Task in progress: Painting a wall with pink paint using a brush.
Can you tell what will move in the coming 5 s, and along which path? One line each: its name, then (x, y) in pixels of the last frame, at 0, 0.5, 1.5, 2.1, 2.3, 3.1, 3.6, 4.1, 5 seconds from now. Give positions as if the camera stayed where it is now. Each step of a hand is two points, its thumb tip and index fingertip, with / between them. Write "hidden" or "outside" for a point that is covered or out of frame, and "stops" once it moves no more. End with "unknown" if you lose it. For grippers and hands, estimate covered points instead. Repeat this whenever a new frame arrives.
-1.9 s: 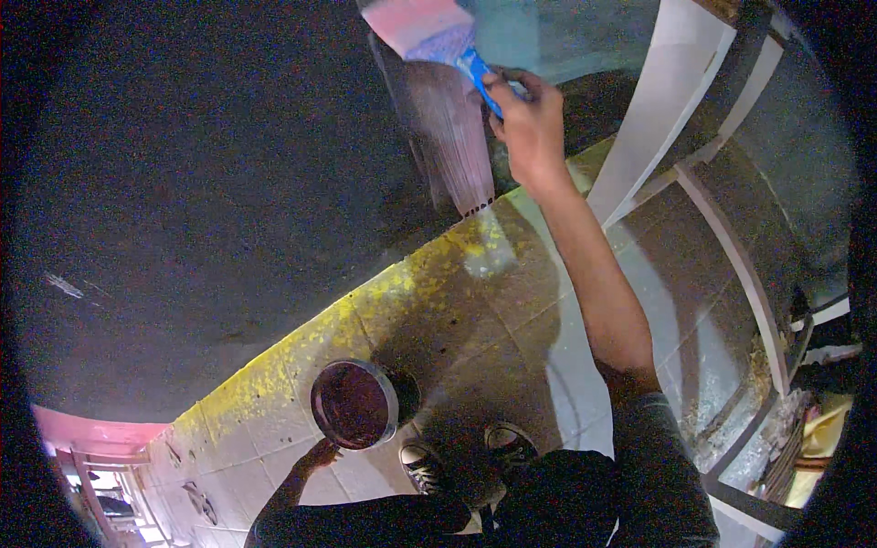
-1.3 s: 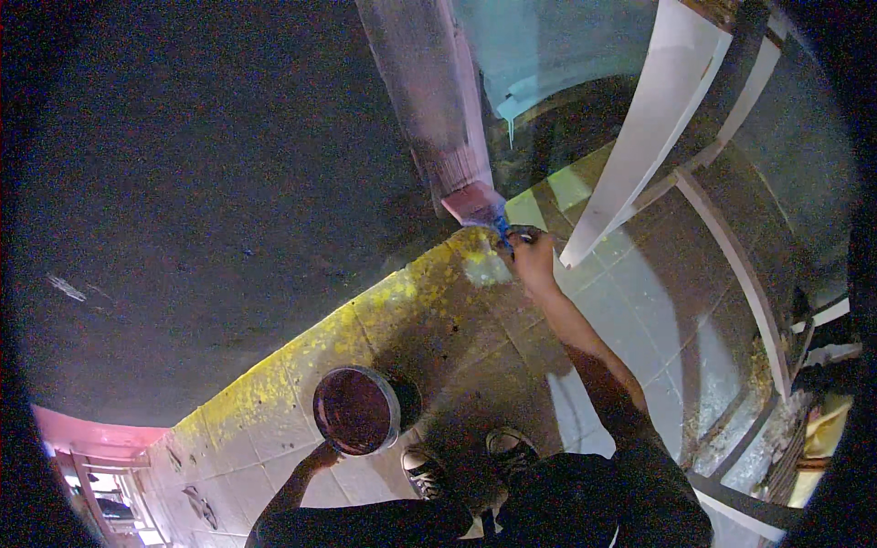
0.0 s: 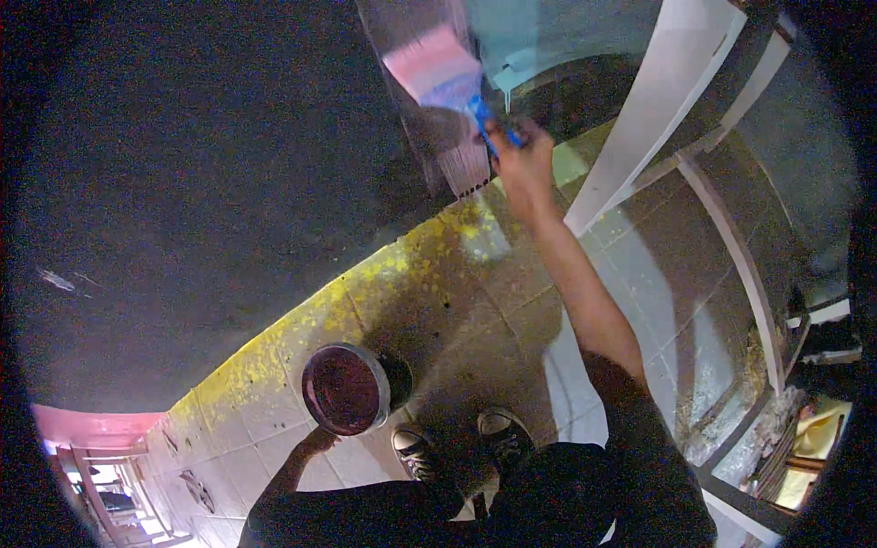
blue-handled paintbrush: (469, 99) (515, 222) (465, 218) (496, 199) (486, 188) (485, 182) (495, 214) (483, 162) (473, 101)
left hand: (336, 438)/(339, 426) (337, 447)/(343, 431) (332, 456)/(337, 445) (341, 454)/(342, 442) (333, 454)/(338, 442) (337, 452)/(340, 446) (339, 447)/(340, 442) stops
right hand: (491, 126)/(500, 123) (526, 237)/(526, 235) (476, 231)/(481, 232) (503, 208)/(509, 209) (494, 197)/(506, 192) (503, 209)/(504, 206) (507, 229)/(508, 229) (499, 173)/(501, 170) (496, 130)/(509, 127)

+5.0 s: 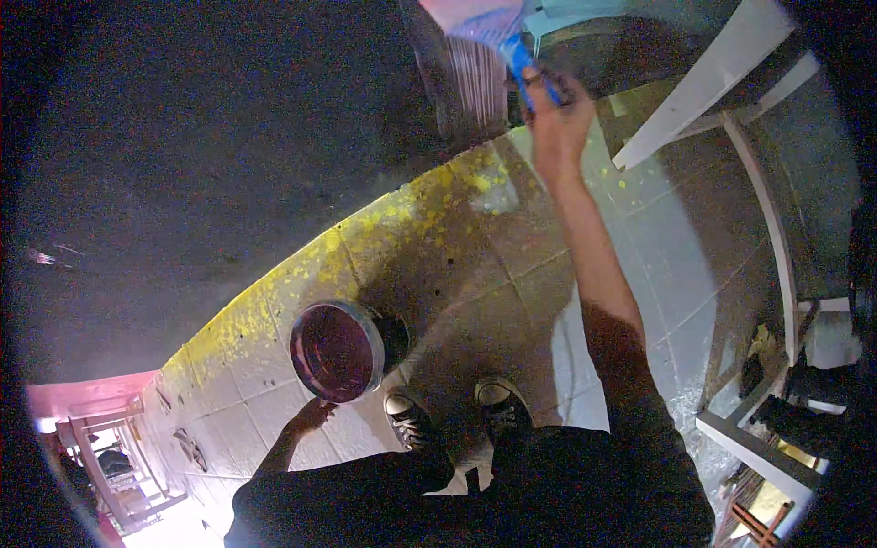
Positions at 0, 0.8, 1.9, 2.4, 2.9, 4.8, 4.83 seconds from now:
blue-handled paintbrush: (506, 40) (553, 1) (505, 80) (499, 9) outside (506, 41) (510, 21)
bucket of pink paint: (338, 351) (344, 349) (349, 343) (349, 335) (348, 337) stops
left hand: (333, 404)/(335, 400) (336, 401)/(339, 393) (334, 391)/(339, 387) (340, 387)/(343, 376) (336, 389)/(338, 378) (340, 393)/(343, 388) (340, 393)/(343, 388)
right hand: (531, 75)/(543, 75) (589, 81)/(598, 54) (561, 111)/(526, 78) unknown

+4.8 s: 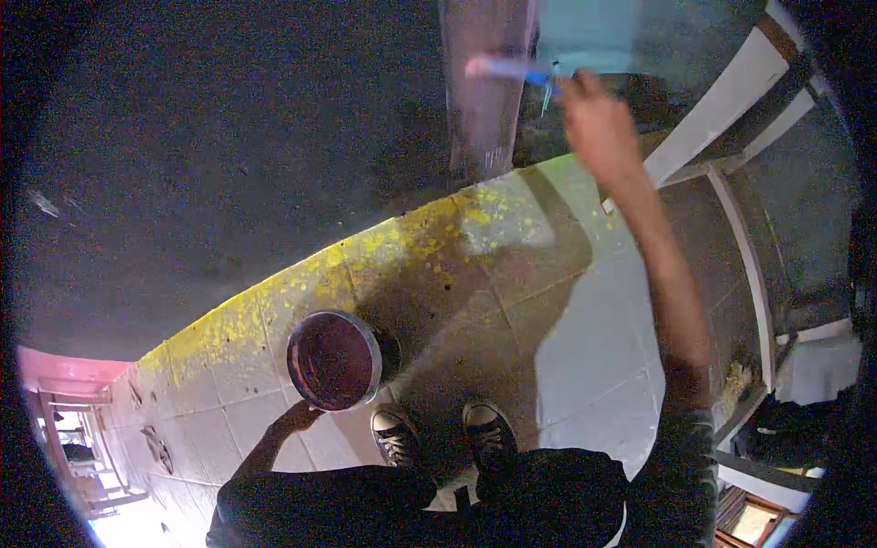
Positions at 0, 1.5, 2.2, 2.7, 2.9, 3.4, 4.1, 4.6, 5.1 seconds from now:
blue-handled paintbrush: (526, 73) (445, 210) (522, 188) (508, 189) (460, 214) (391, 232) (519, 190) (408, 239) (460, 213)
bucket of pink paint: (334, 360) (327, 371) stops
left hand: (322, 410)/(325, 405) (318, 424)/(324, 417) (320, 426)/(324, 420) (319, 422)/(328, 418) (320, 423)/(328, 417) (323, 421)/(330, 412) (324, 422)/(327, 412) (317, 431)/(324, 422) (321, 430)/(327, 427)
right hand: (577, 108)/(563, 78) (457, 245)/(466, 231) (532, 213)/(536, 205) (504, 218)/(510, 216) (461, 236)/(465, 234) (417, 259)/(423, 249) (516, 219)/(521, 216) (423, 266)/(427, 259) (476, 245)/(479, 239)

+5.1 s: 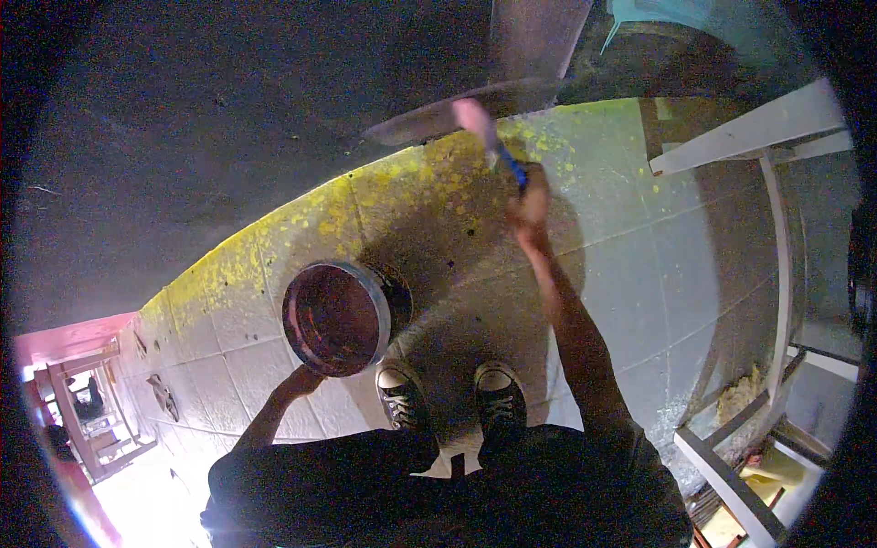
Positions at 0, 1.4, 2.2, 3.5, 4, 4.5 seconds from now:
blue-handled paintbrush: (496, 147) (373, 189) (502, 149) (474, 160) (316, 210) (469, 168)
bucket of pink paint: (336, 318) (347, 310) (347, 311) (315, 339) (320, 340) (328, 337)
left hand: (325, 376)/(331, 372) (271, 305)/(303, 309) (270, 299)/(304, 321) (235, 299)/(253, 312) (252, 278)/(270, 289) (261, 246)/(276, 247)
right hand: (511, 186)/(514, 179) (404, 214)/(406, 206) (501, 180)/(506, 175) (473, 187)/(481, 187) (332, 234)/(339, 229) (487, 198)/(491, 191)

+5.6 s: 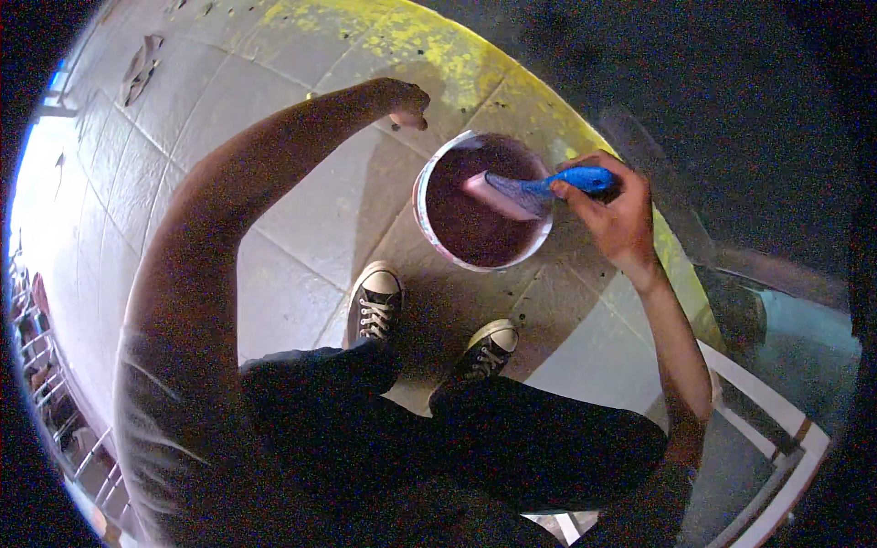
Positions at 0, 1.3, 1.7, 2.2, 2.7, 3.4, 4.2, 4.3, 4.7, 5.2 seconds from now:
blue-handled paintbrush: (534, 190) (513, 183) (524, 181) (493, 197) (494, 191) (487, 204) (479, 222) (485, 217) (480, 216) (487, 186)
left hand: (421, 131)/(401, 118) (408, 138)/(402, 125) (408, 140)/(407, 123) (409, 138)/(395, 128) (408, 142)/(396, 131) (405, 146)/(402, 134) (418, 146)/(428, 123) (422, 146)/(430, 124) (419, 145)/(419, 131) (413, 149)/(417, 134)
right hand: (554, 189)/(565, 178) (535, 172)/(542, 174) (553, 170)/(557, 168) (501, 206)/(506, 191) (501, 203)/(505, 186) (493, 215)/(491, 201) (501, 236)/(495, 219) (508, 232)/(503, 214) (505, 230)/(501, 213) (511, 199)/(514, 183)

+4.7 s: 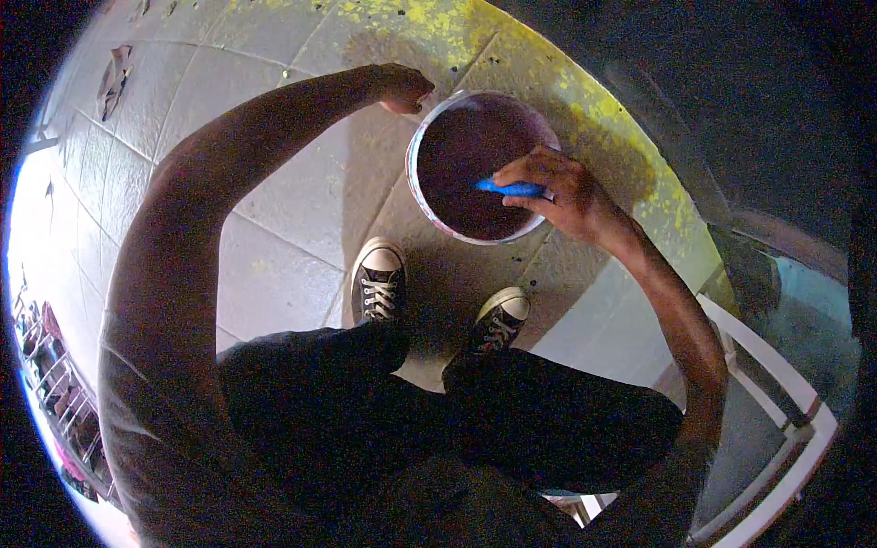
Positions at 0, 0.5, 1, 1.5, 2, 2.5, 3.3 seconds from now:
blue-handled paintbrush: (486, 185) (493, 152) (552, 145) (590, 151) (576, 155) (578, 170) (597, 169)
right hand: (514, 200)/(509, 181) (520, 165)/(523, 147) (613, 136)/(610, 127) (675, 146)/(667, 129) (659, 167)/(667, 143) (676, 195)/(683, 150) (689, 171)/(696, 147)

